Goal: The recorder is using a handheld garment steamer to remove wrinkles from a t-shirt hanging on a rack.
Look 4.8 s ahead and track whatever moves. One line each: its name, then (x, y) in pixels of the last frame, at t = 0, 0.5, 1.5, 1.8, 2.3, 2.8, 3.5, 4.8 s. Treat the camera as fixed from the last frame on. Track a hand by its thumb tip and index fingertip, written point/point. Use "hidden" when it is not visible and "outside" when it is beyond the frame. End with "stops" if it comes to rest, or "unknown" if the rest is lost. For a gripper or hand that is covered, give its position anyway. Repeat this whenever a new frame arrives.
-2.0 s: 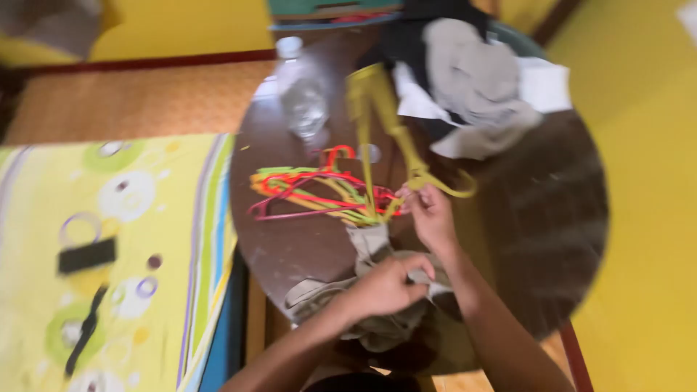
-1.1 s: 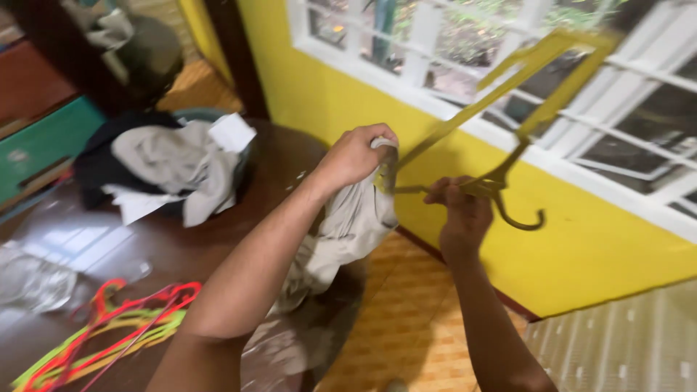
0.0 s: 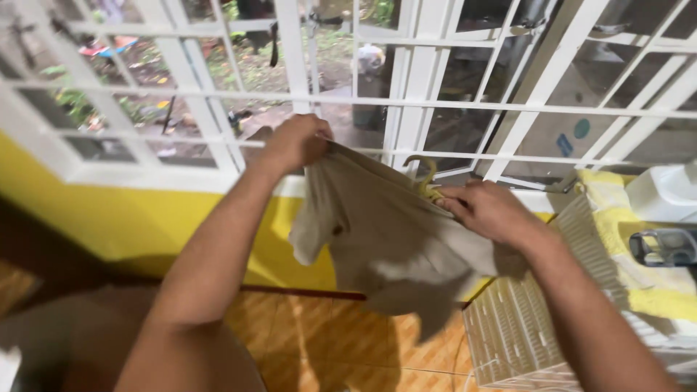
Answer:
yellow plastic hanger: (429, 192) (449, 139) (441, 84) (449, 66) (474, 68) (454, 58) outside outside
beige t-shirt: (392, 240) (419, 223) (405, 169) (429, 170) (414, 176) (422, 162) (436, 83) (431, 82)
left hand: (323, 141)/(329, 139) (365, 135)/(370, 137) (381, 91)/(381, 86) (404, 64)/(406, 58) (341, 127)/(341, 116) (378, 72)/(380, 65) outside outside
right hand: (444, 200)/(438, 187) (473, 140)/(466, 147) (496, 100)/(500, 80) (493, 75)/(489, 69) (519, 74)/(515, 72) (501, 59)/(497, 56) outside outside

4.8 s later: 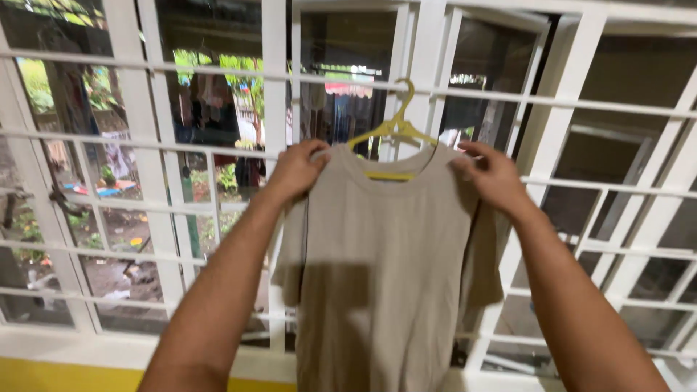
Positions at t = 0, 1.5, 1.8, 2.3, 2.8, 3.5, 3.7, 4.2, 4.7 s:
yellow plastic hanger: (394, 133) (377, 129) stops
beige t-shirt: (383, 272) (364, 251) (362, 258) (366, 268) stops
navy handheld garment steamer: outside outside outside outside outside outside outside outside (466, 373)
left hand: (326, 156)/(324, 147) (214, 237)/(214, 236) (195, 240)/(193, 239) (245, 358)/(242, 366) outside outside outside outside outside
right hand: (457, 163)/(461, 149) (499, 269)/(501, 269) (525, 291)/(531, 295) outside/(564, 388) outside outside outside outside outside

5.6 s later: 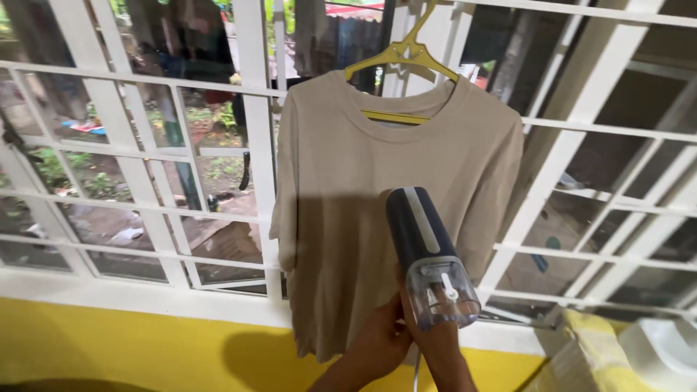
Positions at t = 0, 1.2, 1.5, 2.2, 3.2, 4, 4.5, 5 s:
beige t-shirt: (376, 201) (365, 208) (384, 213) (397, 205) (403, 198) (400, 201) stops
navy handheld garment steamer: (430, 254) (367, 191) (363, 185) (318, 191) (281, 198) (285, 200) (291, 189) (284, 202)
left hand: (412, 322)/(419, 295) (273, 137)/(273, 139) (263, 146)/(265, 148) (255, 168)/(256, 170) (230, 168)/(231, 168) (211, 191)/(213, 186) (214, 200)/(219, 194) (213, 202)/(214, 197)
right hand: (405, 290)/(408, 273) (354, 226)/(351, 228) (347, 217)/(348, 226) (310, 221)/(310, 224) (272, 227)/(280, 222) (273, 225)/(279, 236) (271, 212)/(275, 229) (274, 230)/(280, 228)

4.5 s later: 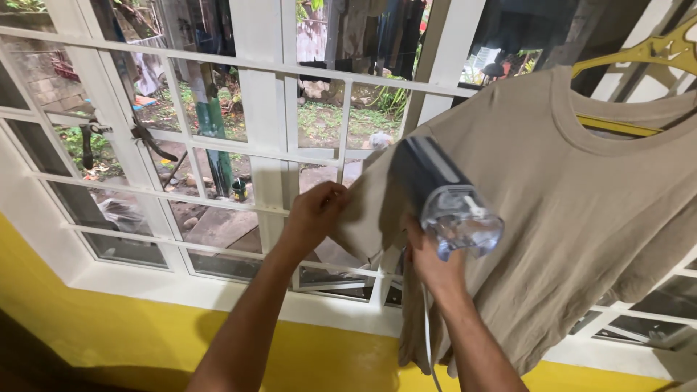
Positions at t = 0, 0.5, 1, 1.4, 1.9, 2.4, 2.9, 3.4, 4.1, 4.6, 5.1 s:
beige t-shirt: (528, 212) (524, 206) (517, 206) (513, 206) (518, 209) (519, 209) (512, 213) (512, 210) (514, 211) (515, 209) (515, 205)
navy handheld garment steamer: (445, 194) (433, 208) (430, 236) (399, 253) (395, 240) (408, 213) (399, 214) (396, 215) (400, 211) (422, 197) (391, 212)
left hand: (341, 199)/(343, 192) (336, 201)/(333, 194) (329, 190)/(328, 192) (330, 193)/(330, 192) (330, 200)/(332, 193) (326, 205)/(319, 187) (322, 204)/(316, 187) (319, 207)/(314, 189) (318, 206)/(314, 191) (312, 210)/(310, 194) (311, 211)/(308, 197)
right hand: (410, 217)/(408, 235) (409, 236)/(409, 234) (410, 270)/(411, 260) (400, 298)/(397, 284) (386, 289)/(391, 267) (383, 242)/(391, 254) (376, 246)/(382, 243) (389, 245)/(390, 237) (400, 246)/(397, 237) (407, 226)/(406, 220) (390, 246)/(390, 230)

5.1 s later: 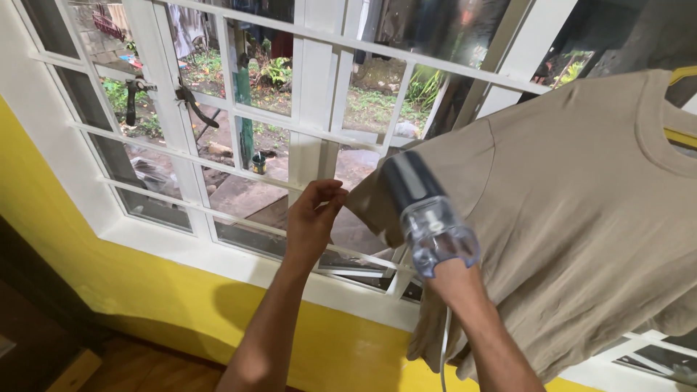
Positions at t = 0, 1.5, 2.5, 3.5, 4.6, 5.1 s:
navy handheld garment steamer: (425, 209) (437, 202) (426, 198) (445, 247) (475, 257) (407, 246)
left hand: (340, 198)/(338, 184) (335, 197)/(333, 187) (331, 201)/(330, 189) (344, 180)/(343, 167) (362, 186)/(370, 174) (355, 184)/(356, 172)
right hand: (419, 245)/(422, 228) (434, 236)/(427, 223) (424, 228)/(416, 232) (439, 277)/(436, 267) (453, 287)/(467, 277) (408, 280)/(411, 269)

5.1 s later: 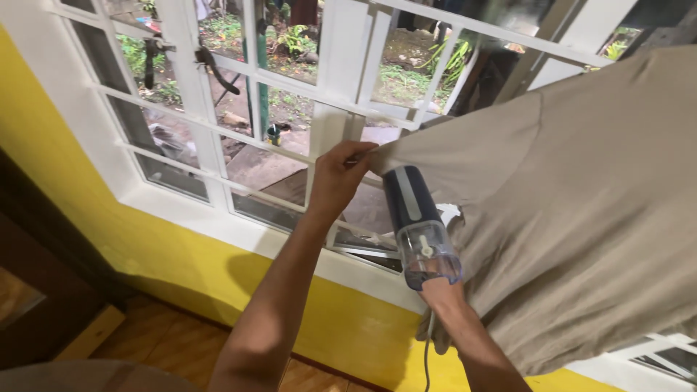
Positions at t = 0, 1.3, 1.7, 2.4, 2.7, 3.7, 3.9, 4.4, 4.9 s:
navy handheld garment steamer: (419, 225) (487, 245) (481, 251) (465, 246) (470, 246) (473, 246) (476, 250) (458, 244) (445, 238)
left hand: (370, 157)/(372, 144) (396, 155)/(371, 130) (388, 167)/(382, 159) (384, 154)/(378, 157) (398, 177)/(378, 170) (422, 215)/(418, 226) (399, 210)/(403, 210) (363, 169)/(367, 172) (363, 162)/(368, 167)
right hand: (417, 260)/(421, 250) (460, 278)/(462, 264) (461, 277)/(462, 270) (453, 278)/(455, 266) (455, 281)/(456, 270) (450, 279)/(453, 268) (454, 277)/(459, 266) (452, 279)/(451, 269) (431, 268)/(434, 258)

